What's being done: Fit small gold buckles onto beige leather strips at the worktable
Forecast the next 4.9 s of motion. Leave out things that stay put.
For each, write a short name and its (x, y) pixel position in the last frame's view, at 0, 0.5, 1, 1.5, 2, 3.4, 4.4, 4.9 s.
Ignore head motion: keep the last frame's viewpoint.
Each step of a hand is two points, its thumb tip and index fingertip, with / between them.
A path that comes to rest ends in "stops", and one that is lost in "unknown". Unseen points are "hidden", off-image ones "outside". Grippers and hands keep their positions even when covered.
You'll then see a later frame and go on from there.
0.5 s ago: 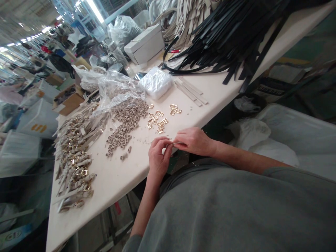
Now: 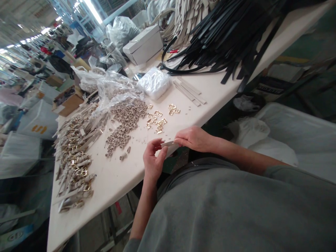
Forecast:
beige leather strip: (171, 143) (185, 149) (171, 143) (169, 140) (169, 141) (172, 138) (178, 128) (178, 128)
left hand: (164, 146)/(160, 140) (162, 143)/(163, 141) (162, 143)/(161, 142) (151, 144)/(149, 143) (150, 145)/(148, 143) (154, 143)/(153, 140) (136, 126)/(138, 125) (133, 126)/(133, 129)
right hand: (174, 140)/(181, 145) (173, 144)/(177, 152) (169, 145)/(167, 140) (173, 144)/(169, 135) (174, 144)/(169, 134) (170, 139)/(174, 141) (175, 128)/(177, 130) (175, 128)/(177, 129)

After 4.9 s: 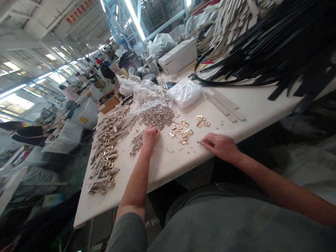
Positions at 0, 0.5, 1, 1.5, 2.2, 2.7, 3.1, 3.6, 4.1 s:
beige leather strip: (206, 143) (206, 142) (187, 147) (185, 157) (186, 154) (188, 154) (188, 154) (191, 155) (197, 141)
small beige leather loop: hidden (163, 135) (171, 149) (178, 151) (180, 152) (182, 154) (188, 155) (190, 155) hidden
left hand: (158, 132)/(157, 134) (164, 134)/(161, 135) (173, 146)/(171, 147) (177, 149)/(178, 148) (183, 154)/(176, 154) (179, 153)/(179, 154) (187, 160)/(184, 157) (185, 153)/(184, 156) (175, 135)/(173, 132)
right hand: (202, 142)/(204, 143) (201, 142)/(203, 143) (183, 146)/(184, 149) (181, 158)/(185, 161) (183, 156)/(187, 158) (186, 155)/(188, 158) (189, 157)/(184, 152) (192, 157)/(198, 161) (198, 143)/(201, 149)

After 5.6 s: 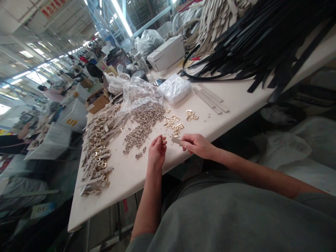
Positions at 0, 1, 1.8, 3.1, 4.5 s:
beige leather strip: (180, 142) (189, 144) (185, 140) (190, 142) (175, 144)
small gold buckle: (163, 140) (176, 140) (178, 145) (173, 143) (172, 142)
left hand: (162, 136)/(161, 136) (172, 137)/(171, 134) (181, 148)/(178, 141) (170, 141)/(169, 142) (170, 142)/(168, 144)
right hand: (180, 144)/(184, 149) (176, 137)/(178, 140) (181, 145)/(191, 147) (181, 138)/(184, 144) (178, 148)/(182, 154)

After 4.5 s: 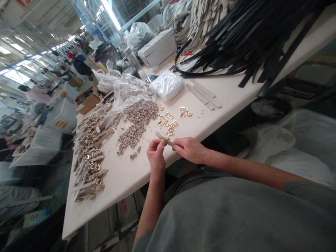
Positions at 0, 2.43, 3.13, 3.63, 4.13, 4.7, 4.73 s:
beige leather strip: (169, 142) (179, 143) (170, 133) (160, 121) stops
small gold buckle: (166, 141) (175, 145) (171, 135) (168, 131) stops
small beige leather loop: hidden hidden hidden hidden (126, 143) (132, 144) (133, 143)
right hand: (173, 146)/(177, 152) (174, 143)/(181, 141) (167, 136)/(164, 138) (166, 134)/(166, 136) (166, 134)/(171, 137) stops

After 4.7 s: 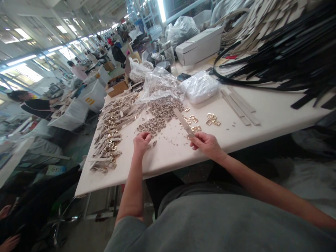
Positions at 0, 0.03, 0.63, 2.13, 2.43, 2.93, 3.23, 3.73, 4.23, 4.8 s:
beige leather strip: (184, 124) (185, 124) (180, 127) (182, 130) (181, 132) (176, 139) (175, 140) (178, 137) (144, 132) hidden
small gold buckle: (191, 135) (191, 135) (186, 137) (188, 141) (188, 139) (188, 143) (188, 143) (190, 143) (156, 135) hidden
small beige leather loop: (150, 136) (151, 135) (182, 140) (186, 143) (185, 140) (185, 142) (185, 143) hidden hidden hidden
left hand: (152, 135)/(152, 135) (154, 135)/(153, 135) (181, 139)/(177, 138) (189, 147)/(189, 143) (182, 138)/(180, 136) (185, 141)/(182, 138) (184, 142)/(183, 140) (191, 142)/(192, 140) (150, 131)/(151, 132) (133, 126)/(130, 123)
right hand: (189, 138)/(192, 142) (189, 138)/(192, 143) (186, 141)/(188, 146) (188, 147)/(190, 149) (188, 143)/(190, 147) (188, 144)/(191, 150) (189, 144)/(191, 151) (189, 145)/(192, 151) (194, 140)/(193, 141) (193, 141)/(191, 144)

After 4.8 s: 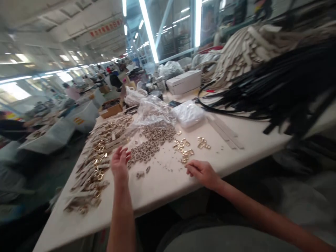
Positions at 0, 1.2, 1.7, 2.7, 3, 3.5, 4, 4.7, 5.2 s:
beige leather strip: (224, 132) (229, 133) (179, 174) (186, 169) (207, 190) (190, 184) (194, 184) (194, 182) (203, 180)
left hand: (125, 151)/(122, 148) (155, 181)/(154, 176) (155, 169)/(159, 161) (165, 178)/(164, 168) (188, 187)/(183, 175) (177, 180)/(174, 170) (185, 184)/(187, 182) (176, 178)/(178, 182) (181, 183)/(179, 183)
right hand: (187, 167)/(185, 170) (239, 131)/(233, 136) (199, 173)/(201, 182) (199, 158)/(200, 161) (190, 178)/(193, 186) (188, 185)/(186, 181) (191, 182)/(191, 185) (192, 182)/(192, 181) (188, 178)/(190, 178)

